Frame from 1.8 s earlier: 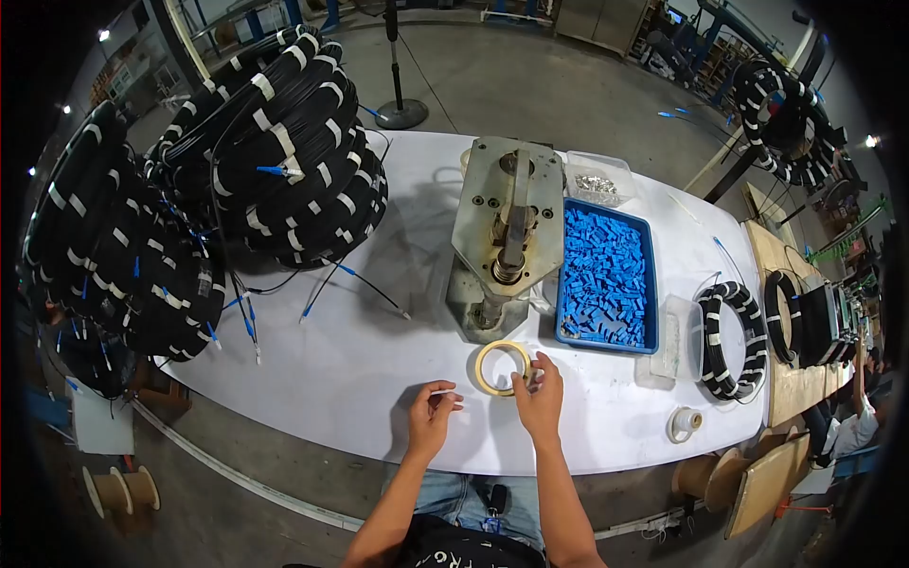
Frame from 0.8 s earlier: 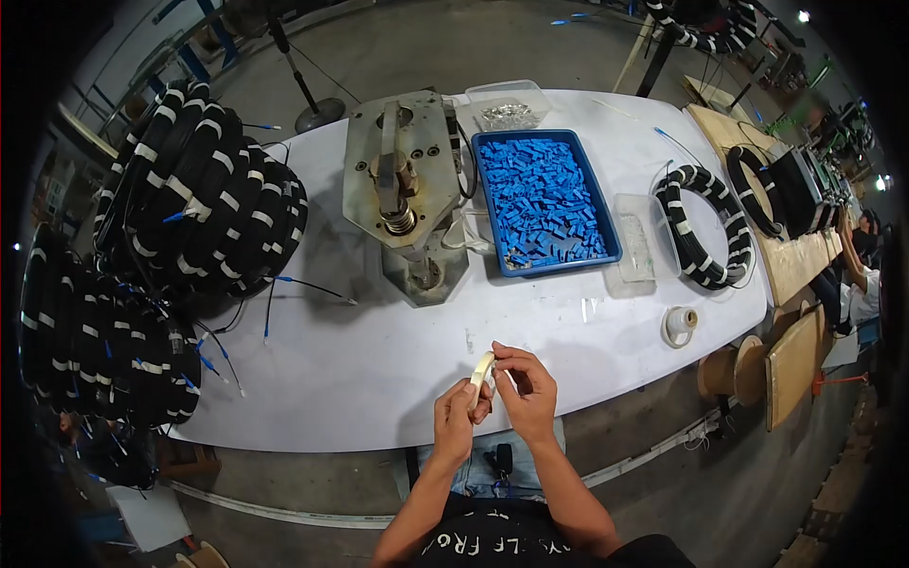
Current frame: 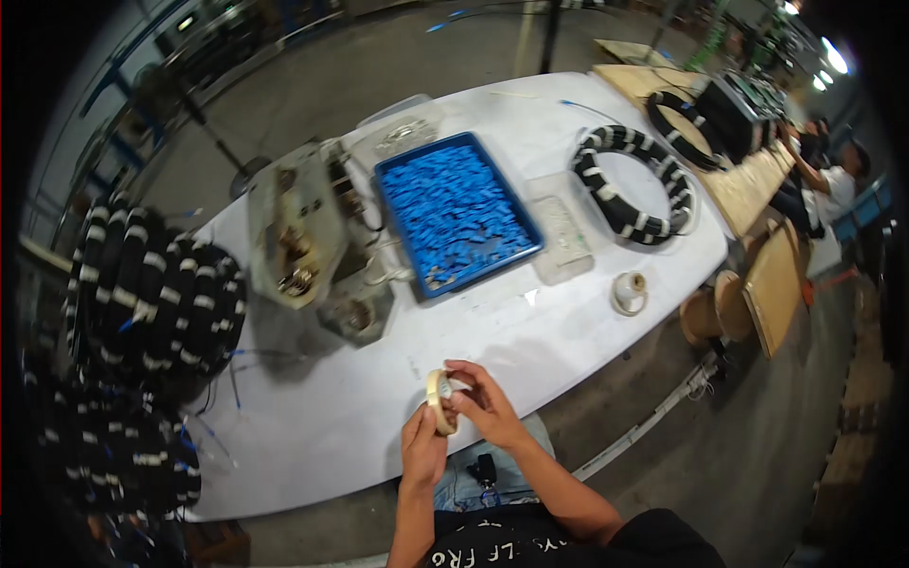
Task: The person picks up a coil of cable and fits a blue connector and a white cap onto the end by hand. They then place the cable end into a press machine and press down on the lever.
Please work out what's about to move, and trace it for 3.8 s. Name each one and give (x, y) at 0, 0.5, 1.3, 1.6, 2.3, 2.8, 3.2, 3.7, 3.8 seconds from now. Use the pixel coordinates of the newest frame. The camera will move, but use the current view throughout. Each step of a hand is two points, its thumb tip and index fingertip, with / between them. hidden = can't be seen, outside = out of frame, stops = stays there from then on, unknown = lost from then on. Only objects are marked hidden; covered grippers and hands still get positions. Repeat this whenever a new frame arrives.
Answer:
roll of masking tape: (442, 402) (475, 389) (577, 297) stops
left hand: (425, 409)/(448, 401) (444, 376)/(455, 373) (555, 325)/(554, 295) (485, 357)/(484, 345) (303, 440)/(304, 434) (142, 483)/(131, 464) (62, 333)/(55, 344) (80, 338)/(71, 333) (81, 343)/(70, 339)
right hand: (454, 398)/(449, 368) (502, 374)/(500, 358) (593, 309)/(598, 297) (567, 320)/(570, 310) (369, 411)/(366, 404) (186, 323)/(181, 318) (87, 234)/(118, 200) (88, 247)/(104, 203) (89, 251)/(105, 203)

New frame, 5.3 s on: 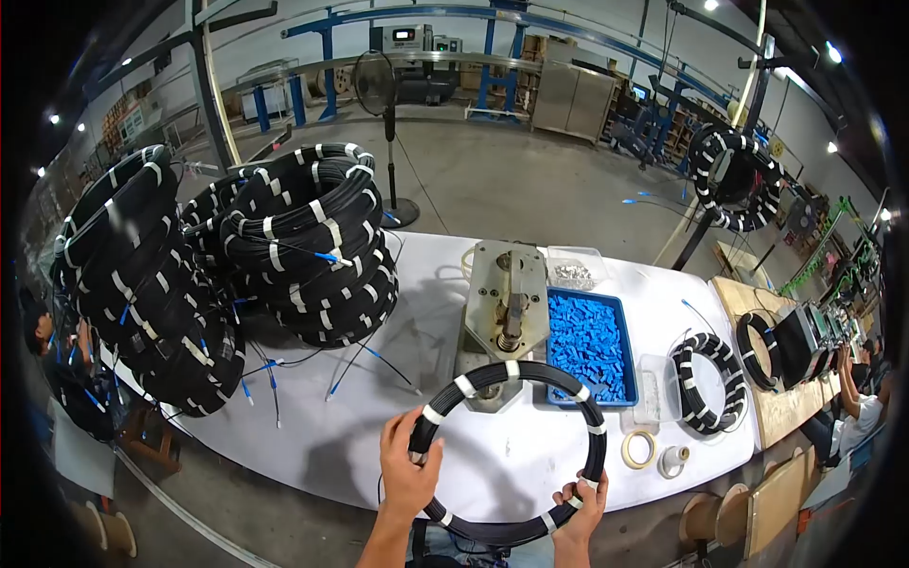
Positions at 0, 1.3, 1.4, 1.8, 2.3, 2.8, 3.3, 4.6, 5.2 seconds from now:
taped black cable coil: (507, 452) (474, 467) (475, 472) (482, 500) (479, 496) (473, 458) (486, 412) (501, 449) (491, 449)
left hand: (436, 444)/(420, 413) (446, 416)/(450, 395) (449, 421)/(452, 402) (487, 450)/(497, 431) (444, 455)/(436, 440) (463, 441)/(483, 408) (472, 393)/(462, 350) (478, 439)/(481, 389) (477, 431)/(482, 388)
right hand: (580, 483)/(597, 464) (505, 524)/(528, 535) (512, 521)/(541, 533) (514, 453)/(525, 433) (521, 451)/(528, 436) (518, 440)/(524, 412) (539, 410)/(546, 410) (559, 443)/(574, 425) (546, 432)/(558, 398)

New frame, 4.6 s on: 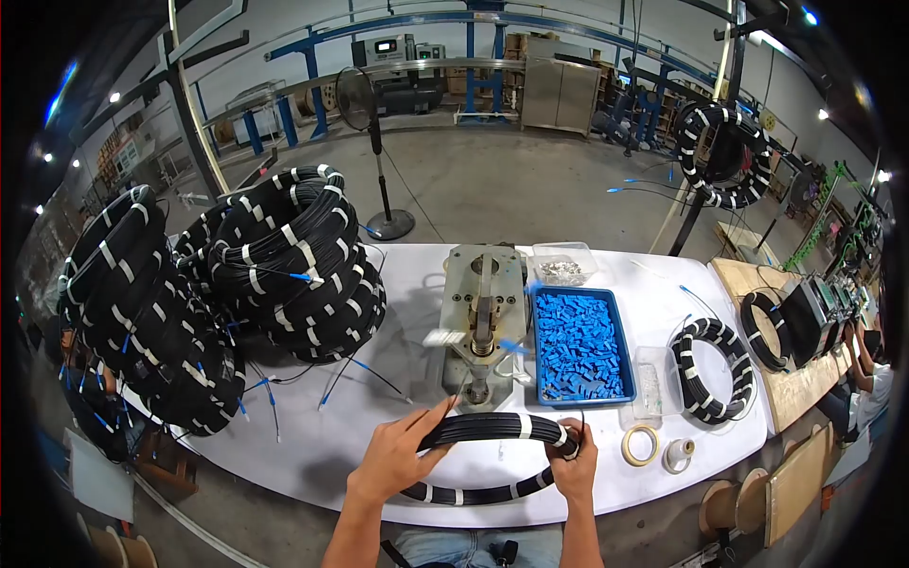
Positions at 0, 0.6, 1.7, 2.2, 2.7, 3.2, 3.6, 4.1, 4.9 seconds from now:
taped black cable coil: (486, 454) (472, 455) (459, 457) (468, 484) (471, 482) (465, 494) (465, 490) (467, 479) (465, 481)
left hand: (450, 445)/(448, 396) (448, 438)/(449, 395) (430, 424)/(426, 393) (437, 435)/(430, 422) (473, 431)/(464, 406) (442, 445)/(431, 433) (464, 430)/(457, 403) (461, 399)/(458, 397) (463, 394)/(466, 388)
right hand: (544, 446)/(559, 426) (524, 436)/(530, 402) (500, 417)/(516, 391) (484, 435)/(493, 413) (486, 435)/(497, 407) (497, 427)/(505, 413) (494, 416)/(498, 413) (490, 399)/(496, 398) (487, 397)/(487, 391)

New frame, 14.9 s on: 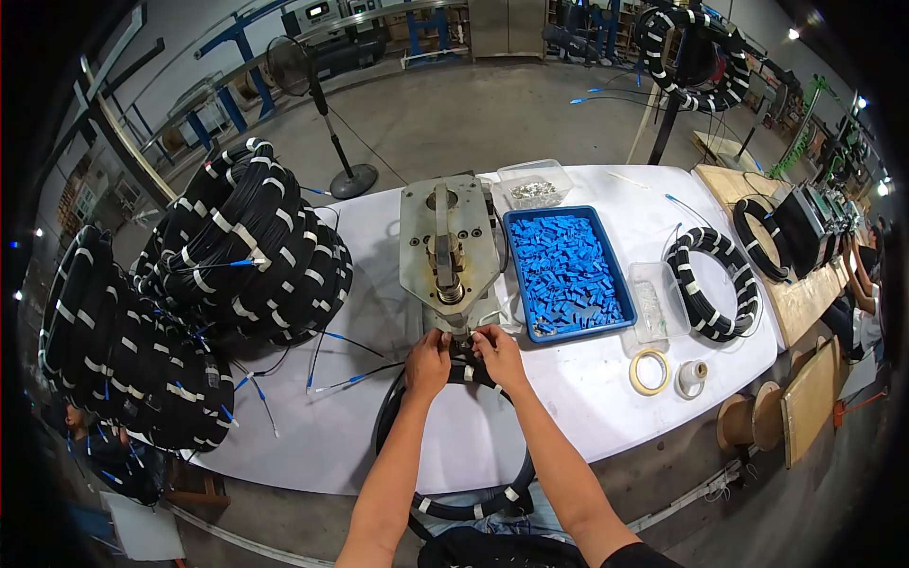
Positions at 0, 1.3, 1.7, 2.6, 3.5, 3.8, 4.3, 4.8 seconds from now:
left hand: (446, 334)/(440, 342) (440, 337)/(439, 340) (441, 336)/(438, 338) (442, 347)/(436, 335) (444, 346)/(439, 337) (445, 344)/(440, 337) (450, 342)/(445, 340) (455, 360)/(452, 359)

